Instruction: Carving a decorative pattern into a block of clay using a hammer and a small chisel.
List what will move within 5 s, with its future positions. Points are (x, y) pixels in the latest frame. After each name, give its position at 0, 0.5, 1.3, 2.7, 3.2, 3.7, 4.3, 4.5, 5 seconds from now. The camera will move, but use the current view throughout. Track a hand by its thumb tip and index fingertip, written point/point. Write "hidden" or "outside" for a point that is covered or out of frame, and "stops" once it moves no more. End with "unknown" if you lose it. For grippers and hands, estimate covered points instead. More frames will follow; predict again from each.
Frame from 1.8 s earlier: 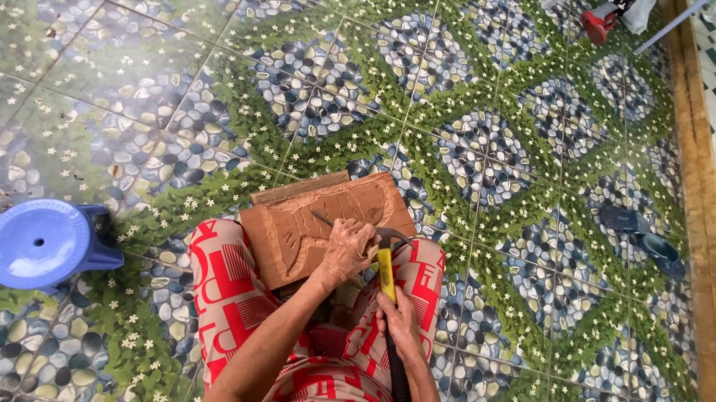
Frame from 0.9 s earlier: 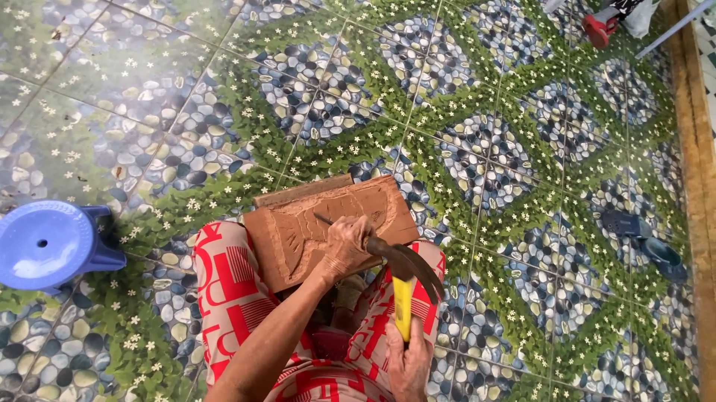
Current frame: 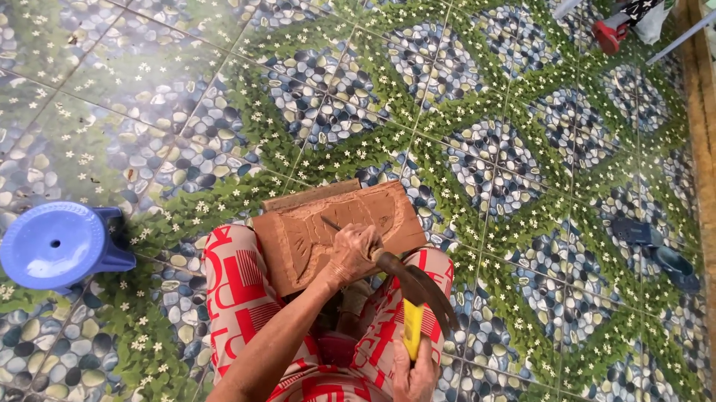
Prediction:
yellow-handled claw hammer: (412, 326) (411, 325) (413, 329) (436, 302) (380, 260) (376, 252) (410, 281) (422, 302) (426, 300)
small wooden-handled chisel: (349, 236) (349, 236) (348, 233) (258, 199) (233, 222) (227, 240) (338, 252) (350, 243) (347, 239)
left hand: (376, 252)/(374, 246) (378, 254)/(371, 249) (370, 253)/(370, 247) (305, 211)/(298, 193) (267, 220)/(269, 211) (265, 238)/(261, 240) (371, 246)/(370, 260) (389, 242)/(383, 249) (380, 236)/(381, 238)
right hand: (400, 342)/(403, 333) (400, 342)/(399, 337) (400, 344)/(402, 339) (420, 317)/(418, 318) (368, 274)/(367, 266) (361, 266)/(364, 264) (400, 299)/(398, 299) (411, 317)/(408, 316) (414, 316)/(412, 315)

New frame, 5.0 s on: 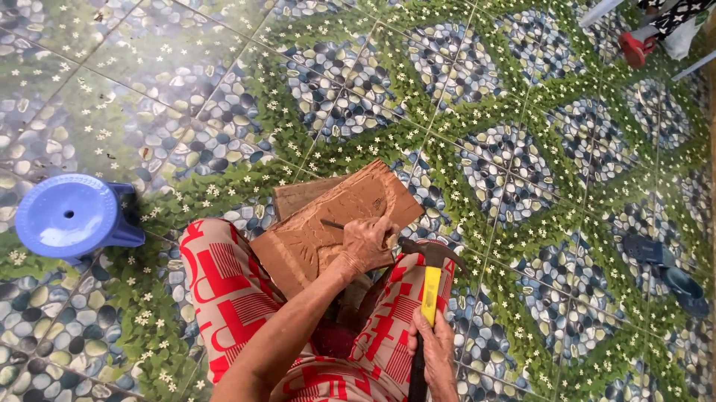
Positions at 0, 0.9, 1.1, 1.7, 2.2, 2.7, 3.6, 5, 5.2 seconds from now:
yellow-handled claw hammer: (430, 298) (419, 298) (419, 301) (423, 302) (419, 309) (420, 313) (419, 318) stops
left hand: (389, 230)/(389, 233) (400, 239)/(375, 243) (385, 226)/(377, 239) (387, 229)/(375, 240) (384, 224)/(376, 233) (381, 235)/(380, 232) (385, 247)/(383, 239) (388, 247)/(382, 241) (395, 249)/(381, 241)
right hand: (417, 313)/(414, 312) (405, 313)/(404, 315) (406, 316)/(404, 317) (414, 322)/(407, 319) (408, 329)/(401, 327) (407, 329)/(404, 325) (407, 335)/(402, 333) stops

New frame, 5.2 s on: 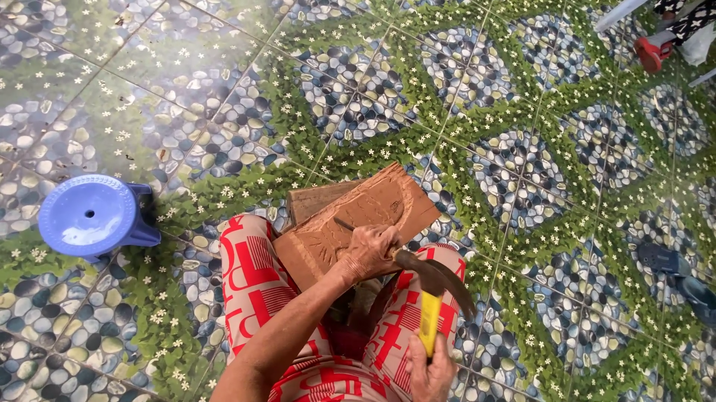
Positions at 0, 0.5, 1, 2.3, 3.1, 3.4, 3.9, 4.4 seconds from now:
yellow-handled claw hammer: (428, 324) (429, 325) (433, 281) (393, 244) (441, 268) stops
small wooden-handled chisel: (364, 236) (360, 233) (230, 234) (257, 298) (360, 246) (370, 269) (360, 263) (361, 260)
carved reddish clay block: (355, 233) (355, 233) (352, 234) (342, 246) stops
left hand: (409, 253)/(395, 245) (389, 245)/(390, 243) (276, 233)/(268, 231) (307, 305)/(299, 297) (394, 245)/(390, 250) (404, 267)/(401, 267) (400, 264)/(391, 264) (402, 255)/(390, 258)
right hand: (418, 341)/(414, 338) (419, 344)/(414, 338) (413, 291)/(411, 291) (378, 257)/(381, 243) (429, 277)/(432, 280) stops

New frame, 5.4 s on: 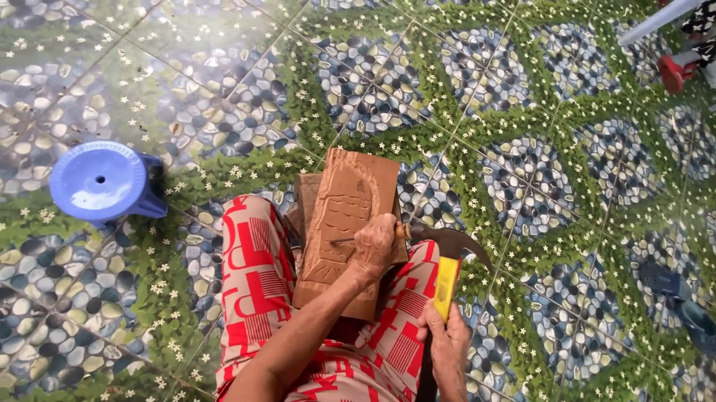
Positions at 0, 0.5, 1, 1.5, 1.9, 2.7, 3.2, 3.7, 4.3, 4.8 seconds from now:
yellow-handled claw hammer: (444, 290) (457, 284) (448, 291) (459, 284) (450, 287) (450, 295) (444, 301) (458, 316) (448, 313) (456, 315)
left hand: (400, 225)/(391, 230) (401, 227)/(390, 231) (404, 232)/(392, 231) (399, 231)/(388, 234) (399, 239)/(389, 235) (400, 236)/(390, 236) (402, 236)/(389, 237) (403, 241)/(391, 240) (397, 247)/(390, 242) (390, 252)/(390, 244)
right hand: (431, 308)/(423, 307) (441, 301)/(435, 303) (435, 309)/(431, 307) (443, 303)/(437, 301) (435, 305)/(430, 303) (435, 313)/(430, 312) (430, 322)/(424, 322) (442, 330)/(435, 332) (434, 332)/(427, 331) (441, 333)/(434, 333)

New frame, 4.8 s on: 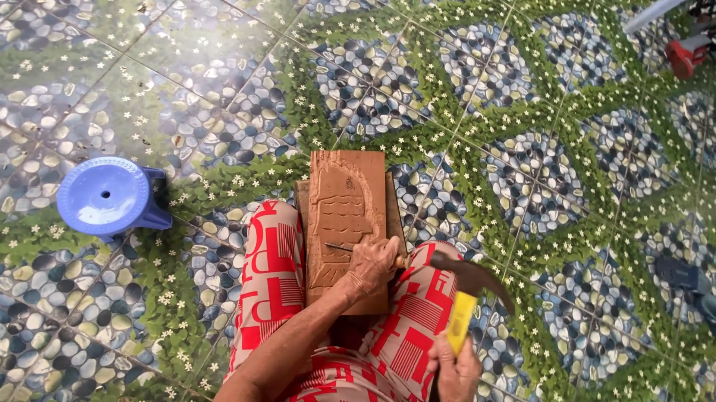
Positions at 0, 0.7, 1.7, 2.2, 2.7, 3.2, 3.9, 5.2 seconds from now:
yellow-handled claw hammer: (460, 322) (466, 323) (474, 328) (456, 329) (436, 325) (466, 333) (452, 330) (478, 318)
small wooden-handled chisel: (361, 254) (358, 253) (359, 253) (356, 252) (356, 252) (373, 265) (368, 261) (364, 259)
left hand: (391, 259)/(391, 251) (395, 252)/(386, 251) (400, 253)/(389, 254) (395, 252)/(384, 252) (383, 255)/(386, 250) (418, 275)/(403, 271) (407, 261)/(396, 261) (406, 254)/(395, 255)
right hand: (445, 340)/(438, 341) (450, 342)/(444, 342) (457, 342)/(452, 341) (442, 348)/(433, 349) (426, 345)/(419, 342) (451, 349)/(445, 351) (437, 346)/(431, 349) (458, 336)/(451, 337)

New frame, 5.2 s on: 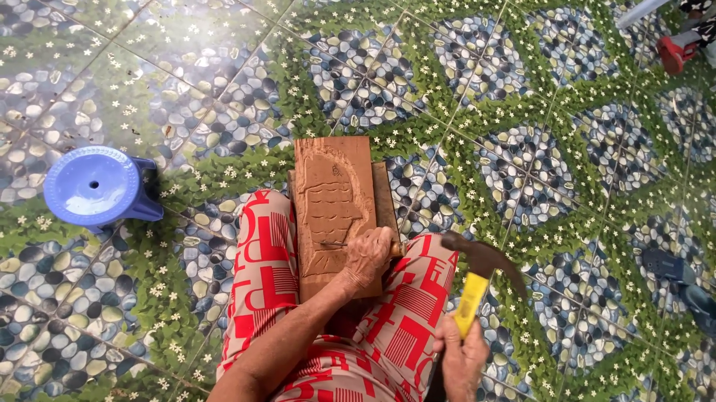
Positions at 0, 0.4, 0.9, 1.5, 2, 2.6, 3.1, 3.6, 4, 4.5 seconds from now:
yellow-handled claw hammer: (469, 304) (468, 299) (453, 303) (465, 300) (438, 301) (405, 271) (401, 267) (433, 276) (432, 276) (428, 273)
small wooden-handled chisel: (357, 247) (357, 246) (356, 245) (363, 233) (296, 223) (270, 201) (285, 192) (354, 161) (335, 189) (312, 205)
left hand: (399, 241)/(388, 242) (397, 240)/(386, 242) (394, 252)/(389, 244) (392, 224)/(393, 229) (341, 209)/(335, 209) (315, 180)/(302, 189) (321, 172)/(315, 178) (366, 169)/(372, 167) (361, 175)/(358, 175) (305, 154)/(311, 169)
right hand: (449, 321)/(443, 322) (450, 318)/(443, 315) (436, 323)/(432, 321) (450, 318)/(444, 317) (425, 321)/(419, 319) (393, 284)/(390, 270) (390, 278)/(387, 269) (431, 286)/(420, 287) (422, 288)/(420, 288) (418, 286)/(417, 287)

